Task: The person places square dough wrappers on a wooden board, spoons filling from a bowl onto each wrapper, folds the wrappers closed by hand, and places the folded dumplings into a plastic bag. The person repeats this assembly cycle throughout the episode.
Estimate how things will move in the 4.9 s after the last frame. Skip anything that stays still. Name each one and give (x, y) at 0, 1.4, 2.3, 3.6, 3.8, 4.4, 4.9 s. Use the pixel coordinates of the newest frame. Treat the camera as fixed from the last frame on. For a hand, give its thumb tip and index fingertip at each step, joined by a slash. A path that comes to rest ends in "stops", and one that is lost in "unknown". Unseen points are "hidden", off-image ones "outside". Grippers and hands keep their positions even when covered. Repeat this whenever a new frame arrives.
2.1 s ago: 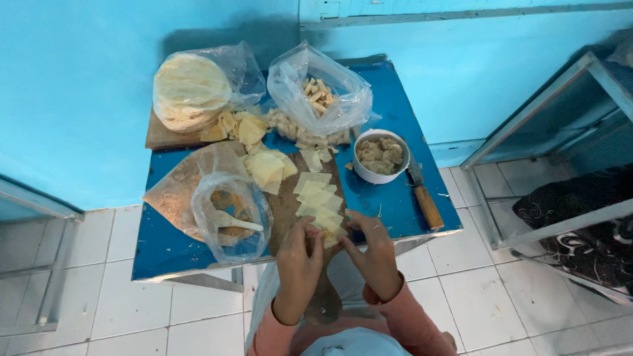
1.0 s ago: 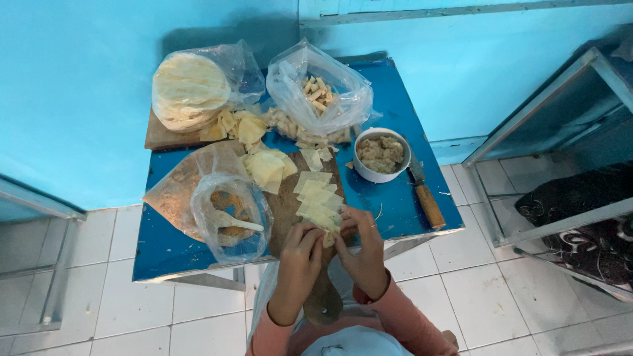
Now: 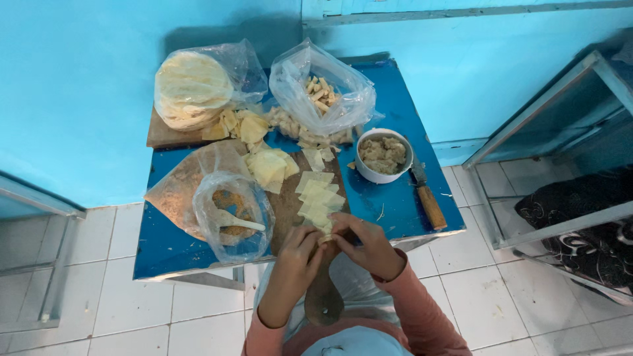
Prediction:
white plastic spoon: (237, 222) (237, 222) (237, 222) (237, 222) (233, 220) (234, 212) (261, 205)
square dough wrapper: (325, 235) (320, 214) (310, 210) hidden hidden hidden hidden
left hand: (322, 248)/(320, 235) (316, 227)/(315, 224) (307, 219)/(305, 203) (263, 235)/(246, 223) (218, 253)/(209, 245) (209, 256)/(199, 249) (223, 250)/(219, 244)
right hand: (333, 240)/(330, 215) (328, 224)/(321, 208) (321, 218)/(312, 196) (288, 180)/(281, 152) (250, 226)/(239, 204) (249, 222)/(240, 206) (286, 196)/(286, 178)

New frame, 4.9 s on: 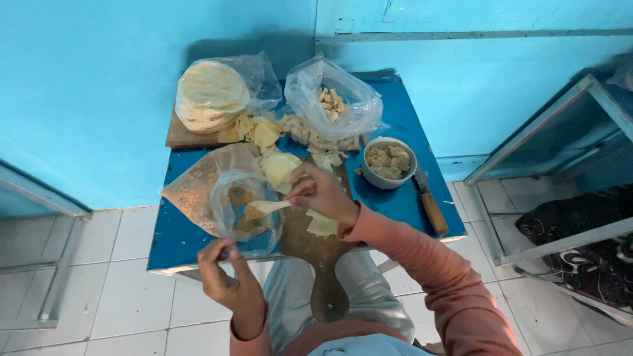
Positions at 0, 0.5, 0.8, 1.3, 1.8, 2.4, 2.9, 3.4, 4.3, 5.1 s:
white plastic spoon: (269, 206) (345, 213) (342, 218) (333, 225) (331, 227) (331, 215) (247, 207) stops
square dough wrapper: (322, 224) (322, 224) (322, 224) (324, 232) (319, 237) (319, 237) (319, 237) (322, 234) (321, 238) (319, 233)
left hand: (233, 246)/(229, 240) (315, 231)/(309, 225) (308, 231)/(308, 221) (298, 233)/(293, 217) (300, 236)/(292, 215) (302, 234)/(288, 212) (300, 244)/(294, 228) (306, 242)/(295, 221) (307, 241)/(293, 220) (313, 244)/(309, 224)
right hand: (293, 199)/(294, 182) (371, 212)/(377, 201) (369, 220)/(376, 209) (361, 227)/(368, 219) (360, 232)/(366, 226) (361, 217)/(368, 208) (301, 207)/(294, 183) (344, 237)/(351, 212) (335, 237)/(350, 210) (323, 249)/(338, 235)

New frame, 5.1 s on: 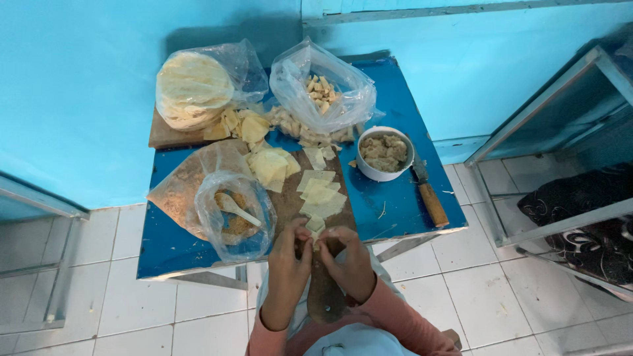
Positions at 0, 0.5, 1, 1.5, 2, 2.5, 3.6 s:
left hand: (309, 240)/(305, 221) (309, 245)/(308, 225) (313, 253)/(308, 224) (310, 237)/(308, 215) (311, 244)/(309, 225) (310, 240)/(310, 234) (303, 224)/(304, 220)
right hand: (321, 245)/(335, 231) (321, 256)/(325, 237) (325, 246)/(324, 223) (325, 237)/(324, 210) (323, 242)/(317, 214) (326, 235)/(318, 210) (320, 229)/(312, 215)

